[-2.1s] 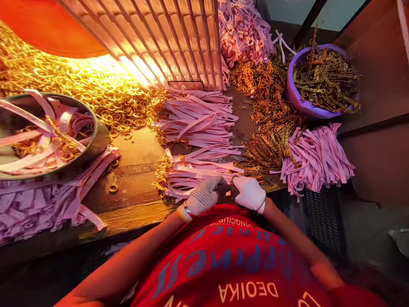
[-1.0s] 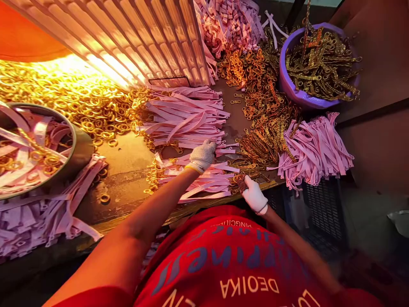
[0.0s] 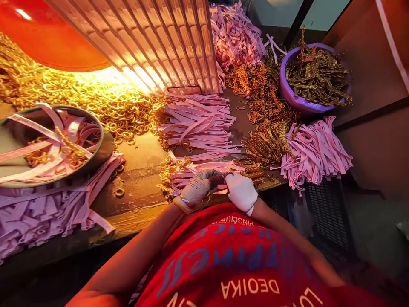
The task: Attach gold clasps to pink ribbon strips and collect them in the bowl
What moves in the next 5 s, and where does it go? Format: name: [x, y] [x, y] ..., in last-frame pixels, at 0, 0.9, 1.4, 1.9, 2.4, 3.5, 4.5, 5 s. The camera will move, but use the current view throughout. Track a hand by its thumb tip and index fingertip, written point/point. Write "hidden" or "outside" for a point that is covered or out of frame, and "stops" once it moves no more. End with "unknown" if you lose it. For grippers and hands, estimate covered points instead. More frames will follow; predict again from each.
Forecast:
gold chain clasp: [226, 177] [224, 182] [235, 182] hidden hidden hidden hidden hidden
gold chain clasp: hidden hidden hidden [279, 132] [244, 163] [229, 180] [238, 178] [237, 176]
small gold rings: hidden hidden hidden [206, 181] [213, 195] [212, 197] hidden hidden
left hand: [227, 178]/[222, 181] [227, 188]/[225, 190] [181, 171]/[180, 172] [213, 169]/[220, 173] [227, 179]/[228, 180] [229, 185]/[225, 189] [236, 172]/[234, 177] [243, 152]/[241, 150]
right hand: [231, 184]/[230, 183] [230, 189]/[227, 184] [232, 183]/[236, 179] [279, 138]/[277, 136] [244, 163]/[240, 159] [229, 192]/[224, 184] [240, 181]/[241, 186] unknown

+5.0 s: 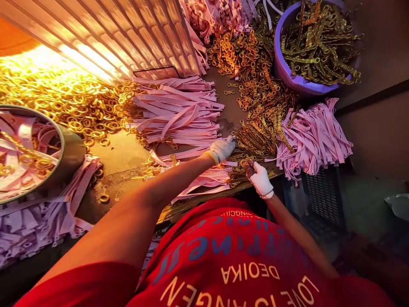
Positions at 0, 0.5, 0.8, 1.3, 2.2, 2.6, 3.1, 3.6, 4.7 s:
pink ribbon strip: [195, 153] [191, 160] [194, 166] [201, 168] [202, 170] [203, 181] [198, 170] [196, 171] hidden
gold chain clasp: [227, 175] [225, 174] [218, 180] [221, 181] [218, 185] [233, 175] [231, 164] [230, 172] hidden
left hand: [235, 145]/[233, 142] [213, 166]/[210, 173] [216, 181]/[207, 186] [216, 192]/[219, 191] [215, 192]/[217, 196] [178, 186]/[180, 186] [206, 181]/[213, 170] unknown

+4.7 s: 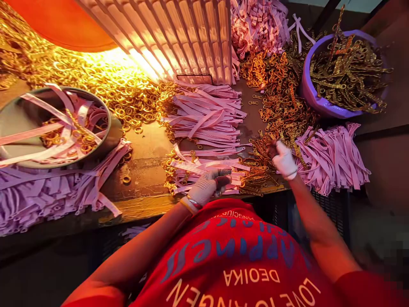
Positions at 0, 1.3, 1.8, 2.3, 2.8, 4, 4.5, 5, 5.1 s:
pink ribbon strip: hidden hidden [207, 106] [208, 128] [208, 159] [209, 168] [209, 173] hidden hidden
gold chain clasp: [271, 148] [229, 181] [240, 171] [242, 164] [226, 172] [224, 188] [237, 184] hidden hidden
left hand: [230, 178]/[229, 175] [230, 176]/[225, 181] [232, 113]/[230, 111] unknown
right hand: [271, 148]/[266, 144] [228, 186]/[231, 183] [237, 171]/[237, 176] [242, 169]/[237, 165] [231, 182]/[228, 177] [231, 201]/[227, 192] [235, 185]/[238, 180] [294, 133]/[296, 131] [295, 135]/[296, 133]

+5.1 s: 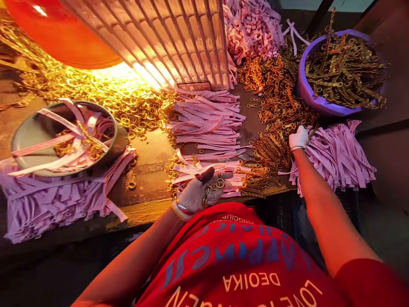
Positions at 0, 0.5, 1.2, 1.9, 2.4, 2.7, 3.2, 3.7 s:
pink ribbon strip: hidden hidden hidden [211, 150] [211, 154] [200, 168] [199, 172] [202, 173]
gold chain clasp: [305, 130] [238, 172] [228, 184] [238, 179] [244, 175] [230, 175] [227, 179] [226, 185]
left hand: [216, 170]/[230, 176] [224, 178]/[223, 176] [228, 190]/[224, 194] [233, 159]/[233, 158] [230, 156]/[229, 157] [227, 172]/[221, 177] [228, 188]/[222, 193] [227, 191]/[225, 196]
right hand: [295, 135]/[296, 132] [233, 180]/[229, 168] [229, 192]/[228, 182] unknown

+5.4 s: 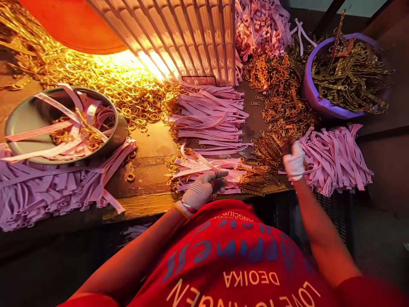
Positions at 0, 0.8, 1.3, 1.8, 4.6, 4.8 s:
pink ribbon strip: hidden hidden [213, 150] [214, 150] [214, 167] hidden
gold chain clasp: hidden [229, 181] [249, 174] [253, 172] [252, 169] hidden
left hand: [227, 182]/[227, 174] [232, 189]/[234, 179] [246, 160]/[246, 162] [244, 152]/[244, 150] [195, 162]/[199, 163] [214, 158]/[225, 167]

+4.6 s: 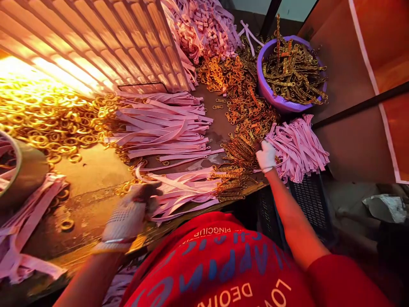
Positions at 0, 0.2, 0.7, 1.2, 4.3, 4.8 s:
gold chain clasp: hidden [263, 135] [239, 153] [202, 191] [228, 174] hidden
small gold rings: hidden [177, 201] [176, 214] hidden hidden hidden
left hand: [154, 185]/[161, 184] [175, 177]/[193, 182] [186, 188]/[193, 183] [195, 197]/[195, 179] unknown
right hand: [257, 144]/[257, 144] [261, 139]/[260, 136] [239, 155]/[236, 152] [202, 198]/[200, 196] [236, 166]/[237, 162] [274, 147]/[274, 144]

